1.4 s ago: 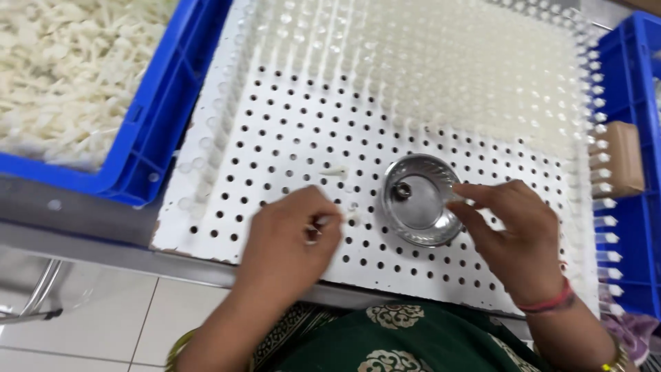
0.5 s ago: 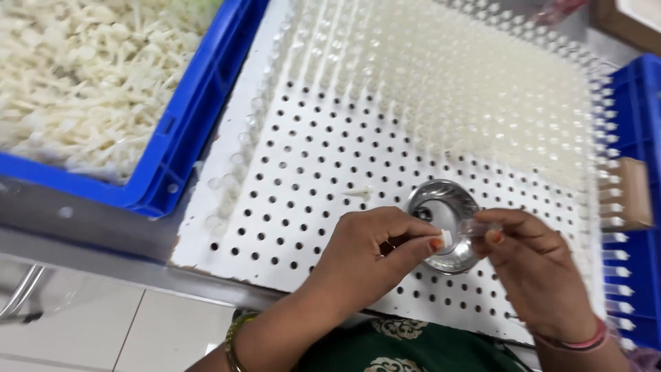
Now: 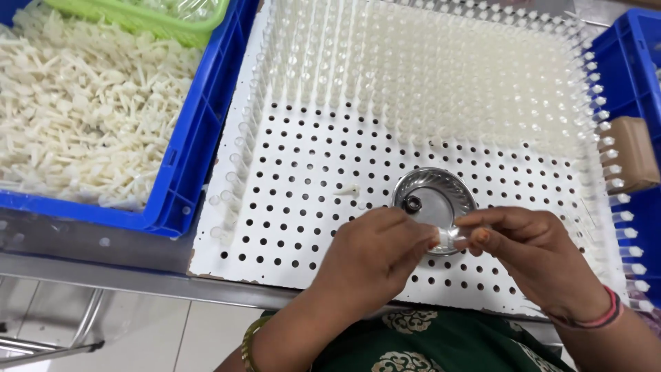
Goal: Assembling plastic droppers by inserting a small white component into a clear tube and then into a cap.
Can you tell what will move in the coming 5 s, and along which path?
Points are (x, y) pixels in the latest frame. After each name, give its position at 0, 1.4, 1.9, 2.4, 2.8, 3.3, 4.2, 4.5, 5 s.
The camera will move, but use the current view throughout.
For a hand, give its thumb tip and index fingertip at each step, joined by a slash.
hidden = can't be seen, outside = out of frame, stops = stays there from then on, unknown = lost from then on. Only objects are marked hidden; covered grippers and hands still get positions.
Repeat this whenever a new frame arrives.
clear plastic tube: (455, 238) (474, 241) (472, 241) (465, 219) (358, 184) hidden hidden hidden hidden
white plastic dropper tip: (438, 239) (467, 245) (471, 244) (440, 223) (344, 190) hidden hidden hidden hidden
left hand: (424, 246)/(433, 234) (454, 257)/(456, 242) (454, 255)/(462, 243) (434, 229)/(431, 223) (334, 199)/(328, 184) (305, 190)/(306, 171) (334, 201)/(334, 197) (358, 206)/(344, 196) (354, 200)/(355, 195)
right hand: (482, 233)/(463, 221) (486, 242)/(470, 234) (483, 246)/(463, 240) (465, 235)/(451, 212) (373, 180)/(366, 172) (333, 90)/(341, 80) (558, 260)/(563, 252) (561, 269)/(584, 257) (551, 278)/(539, 257)

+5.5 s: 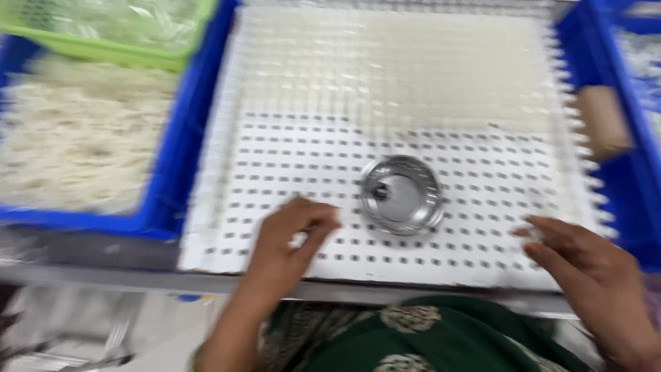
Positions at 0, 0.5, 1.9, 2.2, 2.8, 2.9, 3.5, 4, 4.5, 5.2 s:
white plastic dropper tip: hidden hidden (361, 226) (418, 222) (366, 201) hidden hidden hidden hidden hidden
clear plastic tube: (533, 235) (521, 230) (390, 184) (439, 207) (373, 193) hidden hidden hidden hidden hidden
clear plastic tube: hidden hidden hidden hidden hidden hidden hidden hidden (520, 193) (432, 186)
left hand: (327, 227)/(328, 215) (290, 229)/(285, 227) (328, 229)/(331, 217) (384, 230)/(392, 222) (341, 211)/(337, 194) (318, 204)/(308, 180) (323, 216)/(314, 215) (338, 223)/(332, 220) (305, 238)/(301, 235) (322, 229)/(319, 225)
right hand: (533, 246)/(530, 224) (516, 238)/(521, 221) (403, 194)/(402, 176) (461, 202)/(450, 182) (394, 179)/(383, 175) (368, 154)/(366, 149) (415, 95)/(418, 82) (549, 202)/(558, 183) (524, 205)/(525, 190) (447, 195)/(437, 178)

